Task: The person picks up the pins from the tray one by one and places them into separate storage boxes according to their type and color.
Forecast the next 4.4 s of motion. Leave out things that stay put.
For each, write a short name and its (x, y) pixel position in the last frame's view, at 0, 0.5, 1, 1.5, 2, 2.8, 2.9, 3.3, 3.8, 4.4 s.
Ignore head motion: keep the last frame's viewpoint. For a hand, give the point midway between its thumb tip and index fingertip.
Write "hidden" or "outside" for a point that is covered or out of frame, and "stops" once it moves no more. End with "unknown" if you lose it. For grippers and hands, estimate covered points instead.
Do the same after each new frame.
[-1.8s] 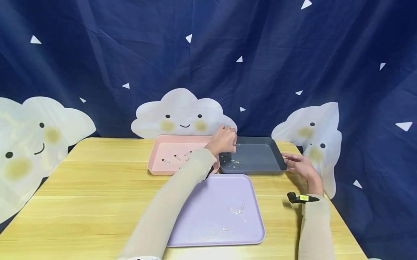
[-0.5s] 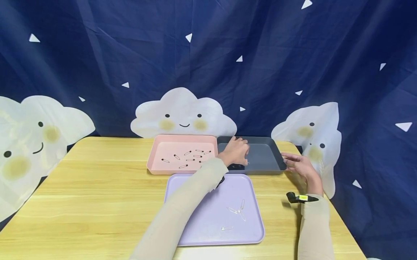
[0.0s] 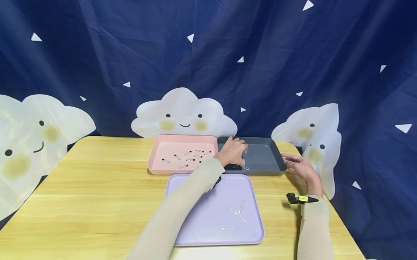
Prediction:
left hand: (243, 159) (239, 156) (238, 164) (241, 188) (243, 200) (239, 205) (238, 205) (236, 206) (235, 205) (232, 203)

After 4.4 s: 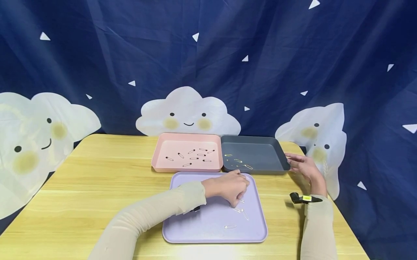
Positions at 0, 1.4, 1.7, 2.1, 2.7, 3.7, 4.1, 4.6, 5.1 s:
gold safety pin: (240, 201) (241, 163) (241, 152) (243, 148) (244, 150) (243, 159) stops
left hand: (235, 202) (235, 164) (236, 155) (238, 150) (239, 152) (242, 155) (241, 154) (239, 155) (237, 164)

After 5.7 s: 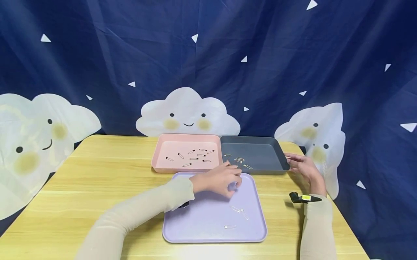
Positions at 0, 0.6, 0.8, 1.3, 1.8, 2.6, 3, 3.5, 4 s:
gold safety pin: (236, 209) (236, 209) (236, 209) (236, 209) (236, 210) (237, 209) (236, 207) (235, 204) (236, 198)
left hand: (234, 191) (231, 207) (231, 208) (230, 209) (231, 208) (230, 208) (229, 206) (228, 204) (229, 197)

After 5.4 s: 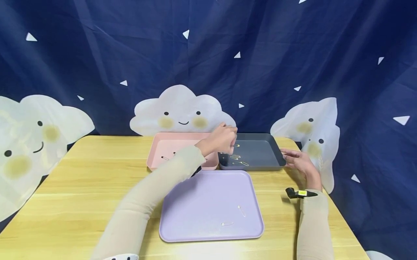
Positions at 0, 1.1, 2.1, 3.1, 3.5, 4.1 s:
left hand: (229, 148) (232, 148) (232, 150) (232, 150) (235, 155) (242, 180)

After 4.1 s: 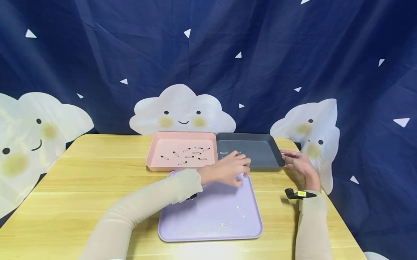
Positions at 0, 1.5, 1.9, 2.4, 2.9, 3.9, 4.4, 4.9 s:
gold safety pin: (241, 211) (241, 211) (241, 212) (240, 212) (241, 211) (239, 209) (235, 194) (231, 176)
left hand: (242, 180) (237, 211) (237, 212) (236, 212) (236, 211) (233, 209) (229, 195) (224, 178)

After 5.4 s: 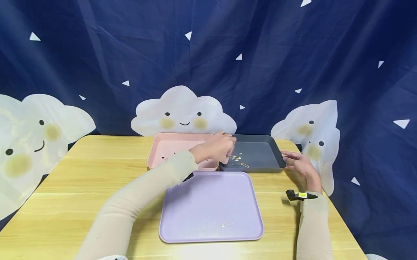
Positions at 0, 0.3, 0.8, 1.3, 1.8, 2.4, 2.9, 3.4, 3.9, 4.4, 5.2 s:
gold safety pin: (232, 157) (234, 148) (237, 141) (235, 141) (233, 144) (231, 145) (228, 147) hidden hidden hidden (224, 147)
left hand: (225, 158) (228, 149) (231, 142) (229, 144) (227, 145) (226, 147) (225, 149) (224, 148) (226, 152) (226, 168) (225, 214)

